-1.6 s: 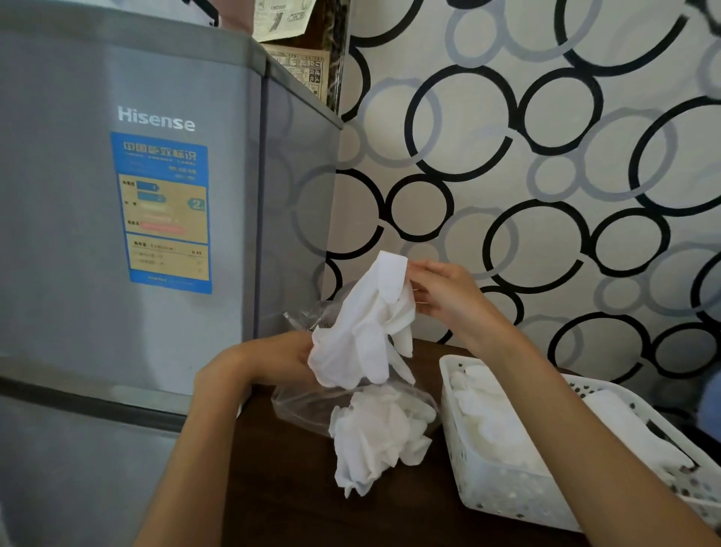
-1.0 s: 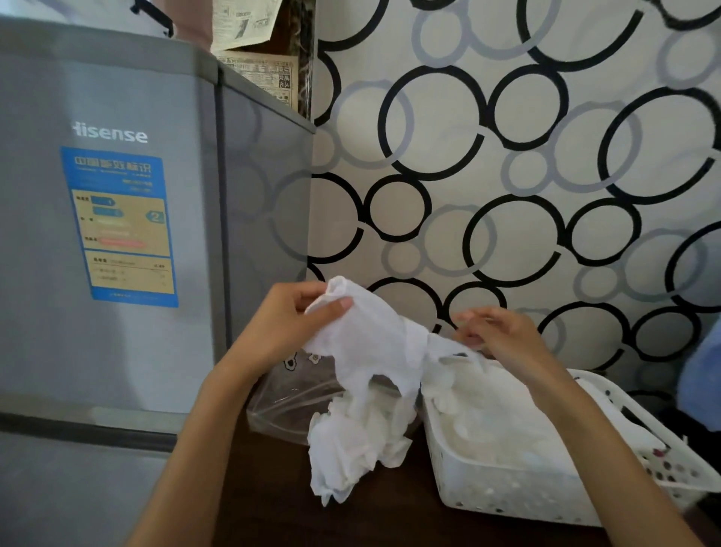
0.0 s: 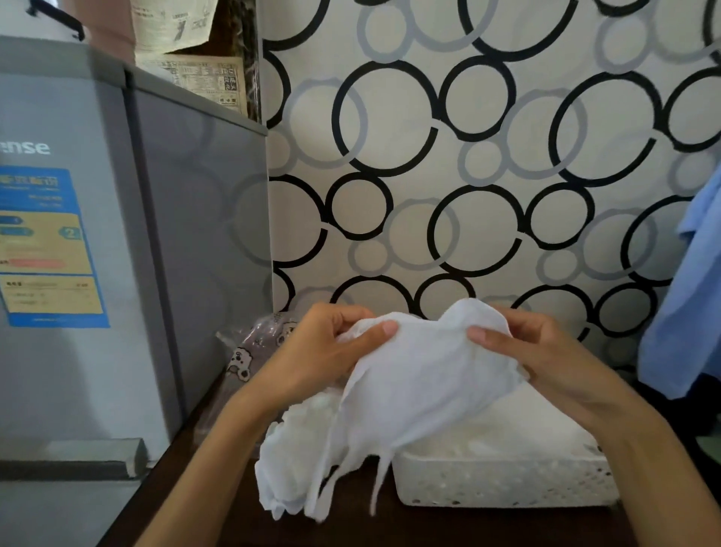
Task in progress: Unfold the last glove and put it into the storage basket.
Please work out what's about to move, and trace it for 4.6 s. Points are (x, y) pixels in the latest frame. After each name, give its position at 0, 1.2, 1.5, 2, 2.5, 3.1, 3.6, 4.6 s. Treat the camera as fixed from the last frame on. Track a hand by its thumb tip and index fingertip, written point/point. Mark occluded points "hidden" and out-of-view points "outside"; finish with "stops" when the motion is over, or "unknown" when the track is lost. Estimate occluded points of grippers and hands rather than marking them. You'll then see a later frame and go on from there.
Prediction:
white disposable glove: (411, 378) (458, 383) (476, 399) (486, 400) (472, 413) stops
white disposable glove: (293, 457) (293, 457) (293, 457) (293, 457) (293, 457) (279, 446) (306, 447) (314, 379)
clear plastic bag with cartoon bears: (248, 367) (248, 367) (248, 367) (248, 367) (248, 367) (279, 369) (265, 378) (258, 400)
left hand: (395, 320)/(391, 338) (434, 324)/(423, 332) (466, 347)/(444, 335) (464, 419)/(458, 360) (323, 390)/(307, 376) (265, 385)/(284, 380) (288, 419)/(285, 391) (276, 396)/(268, 416)
right hand: (477, 341)/(451, 318) (510, 347)/(502, 341) (539, 363)/(534, 360) (503, 387)/(500, 356) (435, 356)/(426, 342) (305, 426)/(304, 414) (299, 390)/(290, 400) (321, 343)/(314, 356)

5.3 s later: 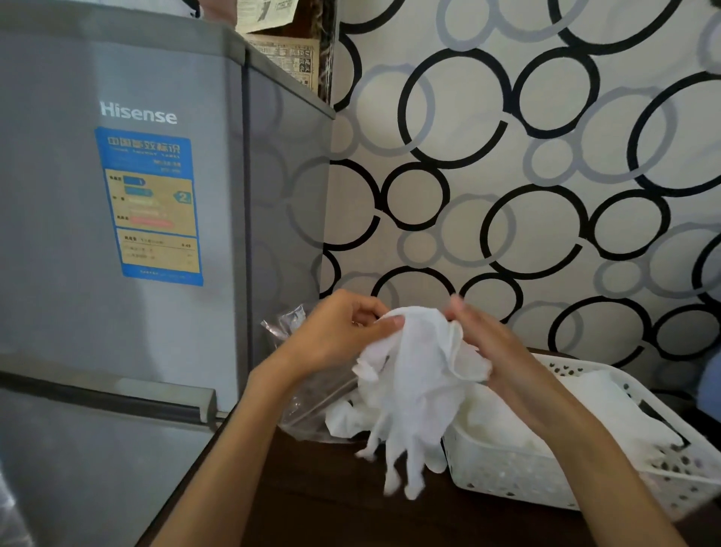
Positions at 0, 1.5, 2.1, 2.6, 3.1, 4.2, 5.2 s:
white disposable glove: (419, 383) (481, 343) (558, 317) (551, 399) (581, 411) (605, 423) (605, 423)
white disposable glove: (355, 415) (355, 415) (355, 415) (355, 415) (355, 415) (355, 415) (374, 383)
clear plastic bag with cartoon bears: (310, 383) (310, 383) (310, 383) (310, 383) (310, 383) (334, 382) (322, 374)
left hand: (403, 315)/(398, 333) (415, 294)/(424, 319) (483, 241)/(466, 248) (515, 337)/(496, 331) (556, 435)/(548, 371) (391, 364)/(390, 331) (353, 343)/(352, 346)
right hand: (444, 306)/(419, 321) (559, 277)/(539, 294) (628, 260)/(614, 284) (609, 360)/(608, 371) (600, 390)/(603, 375) (515, 369)/(505, 341) (387, 315)/(383, 323)

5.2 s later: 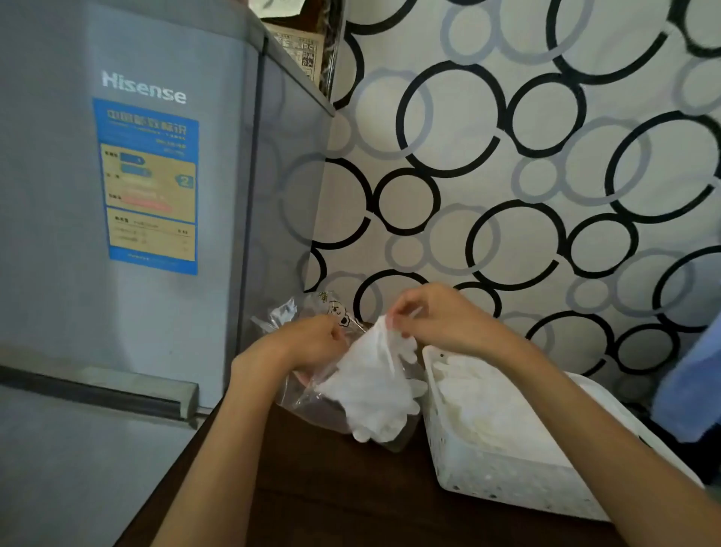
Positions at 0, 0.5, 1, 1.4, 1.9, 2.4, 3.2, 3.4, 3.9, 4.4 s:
white disposable glove: (372, 383) (393, 355) (372, 368) (435, 339) (518, 392) (545, 368) (555, 364) (576, 367) (587, 353) (533, 357)
left hand: (349, 343)/(347, 346) (363, 360)/(375, 320) (405, 308)/(390, 326) (410, 282)/(431, 298) (486, 330)/(496, 317) (506, 343)/(466, 371) (502, 336)/(508, 356) (449, 283)/(460, 301) (498, 307)/(511, 313) (491, 291)/(479, 293)
right hand: (387, 316)/(383, 324) (417, 295)/(401, 302) (426, 304)/(414, 297) (464, 327)/(465, 336) (508, 353)/(500, 339) (585, 312)/(557, 312) (617, 290)/(608, 288) (633, 280)/(628, 283) (634, 289)/(618, 288) (575, 330)/(569, 338)

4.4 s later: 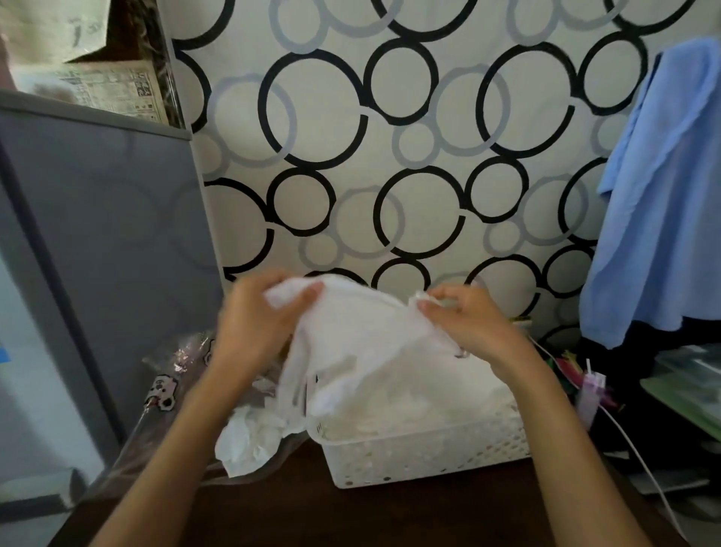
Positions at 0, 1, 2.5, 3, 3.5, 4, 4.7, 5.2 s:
white disposable glove: (355, 338) (432, 375) (417, 375) stops
white disposable glove: (254, 438) (254, 438) (235, 439) (250, 398) (270, 383) (299, 392) (281, 373) (328, 349)
clear plastic bag with cartoon bears: (180, 400) (180, 400) (196, 401) (172, 414) (207, 389) stops
left hand: (318, 281)/(312, 286) (405, 398)/(393, 344) (184, 399)/(222, 400) (219, 355)/(236, 362) (264, 343)/(256, 297) (288, 374)/(286, 329) (257, 322)/(276, 317) (278, 318)/(290, 325)
right hand: (416, 292)/(414, 302) (484, 308)/(467, 285) (239, 431)/(242, 427) (275, 352)/(264, 355) (269, 394)/(282, 331) (305, 316)/(309, 317) (309, 345)/(305, 340) (366, 290)/(362, 290)

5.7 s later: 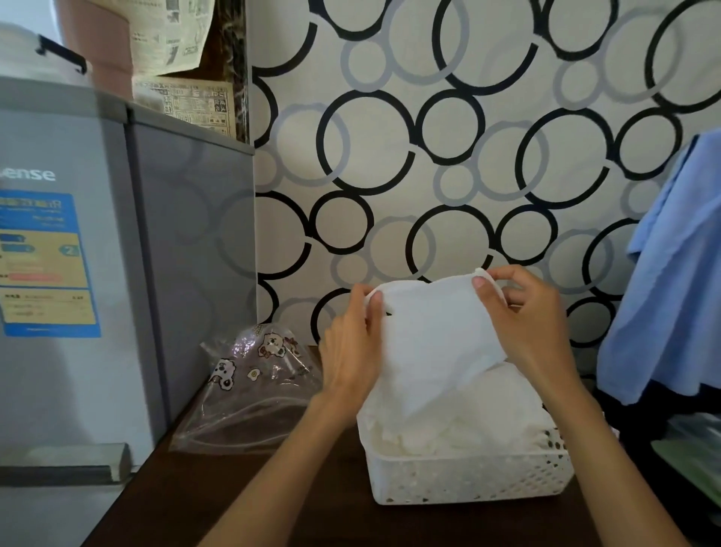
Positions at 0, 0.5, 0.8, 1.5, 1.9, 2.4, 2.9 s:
white disposable glove: (434, 338) (427, 347) (446, 395) (461, 404) (470, 403) (430, 400) (453, 402)
white perforated plastic basket: (464, 438) (464, 438) (464, 438) (464, 438) (464, 438) (441, 433) (448, 432)
left hand: (377, 291)/(378, 299) (388, 265)/(382, 286) (421, 356)/(404, 358) (413, 418)/(414, 406) (452, 386)/(433, 351) (413, 426)/(401, 368) (425, 397)/(404, 353)
right hand: (477, 272)/(478, 281) (486, 300)/(477, 304) (501, 361)/(499, 368) (515, 399)/(509, 370) (493, 365)/(494, 331) (440, 425)/(460, 378) (495, 396)/(488, 363)

